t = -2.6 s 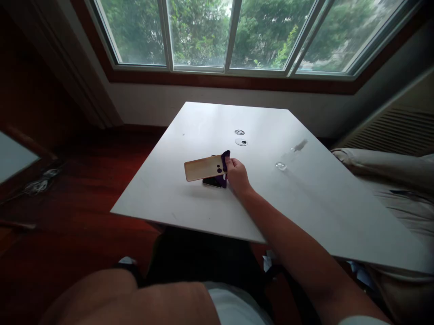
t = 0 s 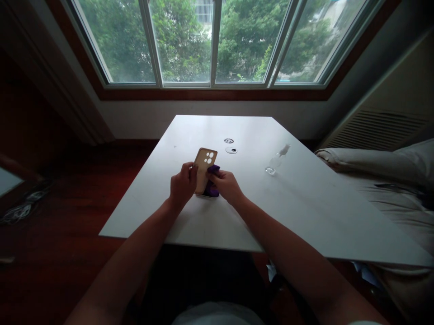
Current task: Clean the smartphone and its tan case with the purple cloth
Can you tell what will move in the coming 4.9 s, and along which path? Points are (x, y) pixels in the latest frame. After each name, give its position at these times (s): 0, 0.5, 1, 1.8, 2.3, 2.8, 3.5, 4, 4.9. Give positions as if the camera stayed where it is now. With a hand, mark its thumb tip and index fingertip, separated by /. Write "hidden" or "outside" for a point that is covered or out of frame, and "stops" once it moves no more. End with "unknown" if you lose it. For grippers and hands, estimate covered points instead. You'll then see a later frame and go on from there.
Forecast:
tan phone case: (205, 170) (201, 160) (208, 156) (203, 171) (201, 172) (195, 168) (197, 168) (194, 166) (206, 176)
purple cloth: (212, 181) (215, 177) (217, 177) (220, 181) (217, 184) (210, 169) (208, 170) (216, 171) (219, 166)
left hand: (195, 168)/(193, 166) (202, 175)/(197, 177) (207, 185)/(205, 172) (204, 178)/(207, 171) (205, 182)/(215, 182) (205, 181)/(210, 182) (203, 179)/(203, 184) (194, 172)/(195, 178) (205, 181)/(207, 184)
right hand: (206, 173)/(205, 177) (213, 168)/(210, 169) (216, 166)/(213, 167) (215, 166)/(213, 170) (214, 168)/(212, 172) (210, 170)/(209, 175) (209, 172)/(205, 175) (222, 164)/(215, 169) (219, 173)/(217, 163)

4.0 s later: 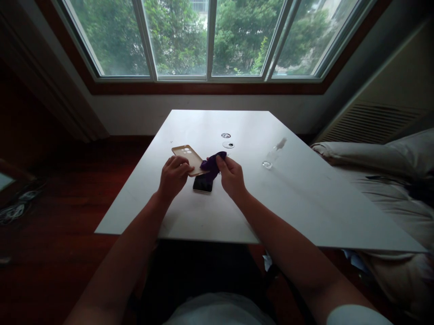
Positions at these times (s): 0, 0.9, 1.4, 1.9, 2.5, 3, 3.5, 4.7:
tan phone case: (190, 160) (203, 170) (202, 172) (193, 162) (188, 158) (194, 167) (198, 169) (202, 164)
purple cloth: (212, 164) (216, 159) (211, 162) (208, 164) (204, 168) (204, 166) (206, 166) (218, 174)
left hand: (191, 166)/(191, 172) (201, 175)/(204, 178) (200, 175)/(212, 169) (200, 175)/(205, 176) (199, 172)/(201, 174) (195, 168)/(196, 167) (199, 170)/(198, 168) (197, 169)/(188, 153)
right hand: (219, 157)/(212, 162) (215, 166)/(213, 157) (211, 164)/(209, 164) unknown

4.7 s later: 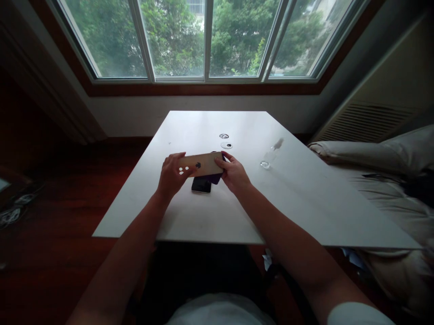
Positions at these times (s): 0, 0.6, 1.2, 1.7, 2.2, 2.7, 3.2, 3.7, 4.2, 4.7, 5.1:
tan phone case: (200, 165) (201, 163) (202, 167) (202, 164) (201, 166) (203, 169) (200, 166) (198, 166) (196, 165) (188, 173) (198, 161)
purple cloth: (216, 175) (211, 178) (208, 183) (214, 181) (217, 178) (212, 184) (212, 182) (212, 182) (215, 154) (201, 166) (190, 165)
left hand: (195, 170)/(186, 154) (198, 179)/(181, 149) (198, 181)/(186, 155) (197, 177)/(185, 157) (197, 179)/(187, 157) (198, 182)/(188, 154) (189, 164)/(188, 158) (191, 168)/(192, 164) (192, 167)/(189, 164) (192, 172)/(192, 174) (185, 170)/(188, 171)
right hand: (215, 159)/(221, 152) (213, 162)/(210, 155) (210, 178)/(203, 165) (209, 166)/(209, 161) (215, 167)/(213, 155) (211, 175)/(206, 159) (206, 172)/(209, 162) (207, 172)/(208, 159) (217, 157)/(217, 148) (201, 172)/(200, 162) (195, 181)/(186, 172)

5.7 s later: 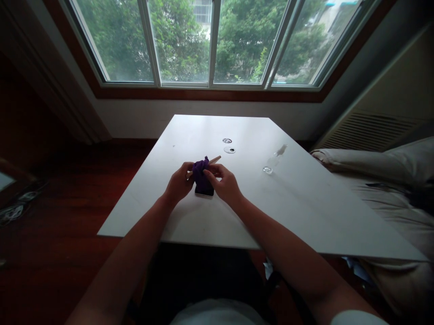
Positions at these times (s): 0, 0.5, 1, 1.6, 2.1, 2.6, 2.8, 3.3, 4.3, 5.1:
tan phone case: (209, 163) (199, 168) (197, 172) (202, 170) (205, 168) (203, 169) (200, 171) (199, 172) (200, 177) (200, 173)
purple cloth: (201, 172) (209, 170) (208, 172) (210, 167) (205, 174) (206, 175) (211, 171) (209, 166) (211, 177) (213, 176)
right hand: (206, 172)/(206, 168) (218, 164)/(219, 164) (208, 174)/(205, 164) (206, 177)/(206, 176) (205, 177)/(206, 176) (213, 163)/(214, 169) (220, 160)/(220, 165) (205, 172)/(207, 173) (206, 180)/(204, 168) (211, 182)/(209, 175)

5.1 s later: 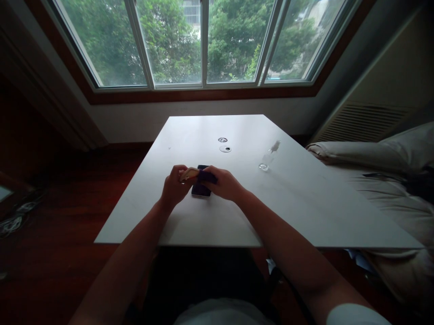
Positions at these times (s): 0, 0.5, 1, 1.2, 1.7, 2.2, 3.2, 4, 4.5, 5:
tan phone case: (193, 174) (211, 165) (210, 160) (211, 160) (214, 160) (208, 164) (211, 158) (213, 162) stops
purple cloth: (206, 177) (212, 168) (212, 171) (209, 176) (210, 172) (220, 160) (213, 169) (206, 177) (210, 173) (223, 161)
left hand: (195, 178)/(186, 170) (190, 171)/(187, 163) (195, 175)/(192, 187) (193, 173)/(191, 186) stops
right hand: (204, 183)/(202, 176) (216, 161)/(214, 165) (212, 166)/(213, 159) (208, 171)/(207, 165) (210, 167)/(209, 164) (223, 157)/(222, 152) (215, 164)/(215, 159) (204, 176)/(202, 171) (213, 170)/(211, 164) (228, 155)/(230, 150)

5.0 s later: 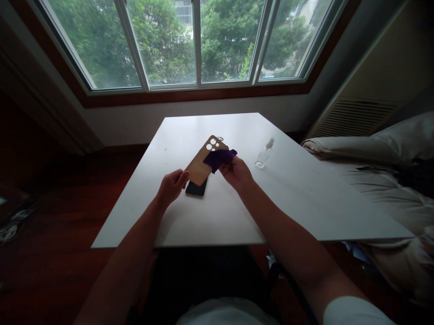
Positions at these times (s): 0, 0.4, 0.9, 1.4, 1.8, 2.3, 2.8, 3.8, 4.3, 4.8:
purple cloth: (218, 160) (219, 159) (206, 175) (208, 171) (218, 159) (217, 162) (204, 177) (220, 159) (203, 176) (210, 171)
left hand: (188, 173)/(184, 185) (193, 177)/(191, 186) (195, 179)/(191, 186) (196, 177)/(193, 184) (190, 174)/(185, 182) (193, 177)/(188, 184) (196, 177)/(193, 184) (193, 175)/(191, 183) (196, 176)/(193, 183) (199, 178)/(194, 188)
right hand: (222, 154)/(224, 149) (222, 155)/(225, 150) (203, 179)/(201, 170) (210, 173)/(208, 164) (222, 158)/(222, 149) (221, 162)/(222, 153) (203, 178)/(203, 170) (224, 156)/(228, 151) (202, 175)/(203, 168) (208, 165)/(209, 161)

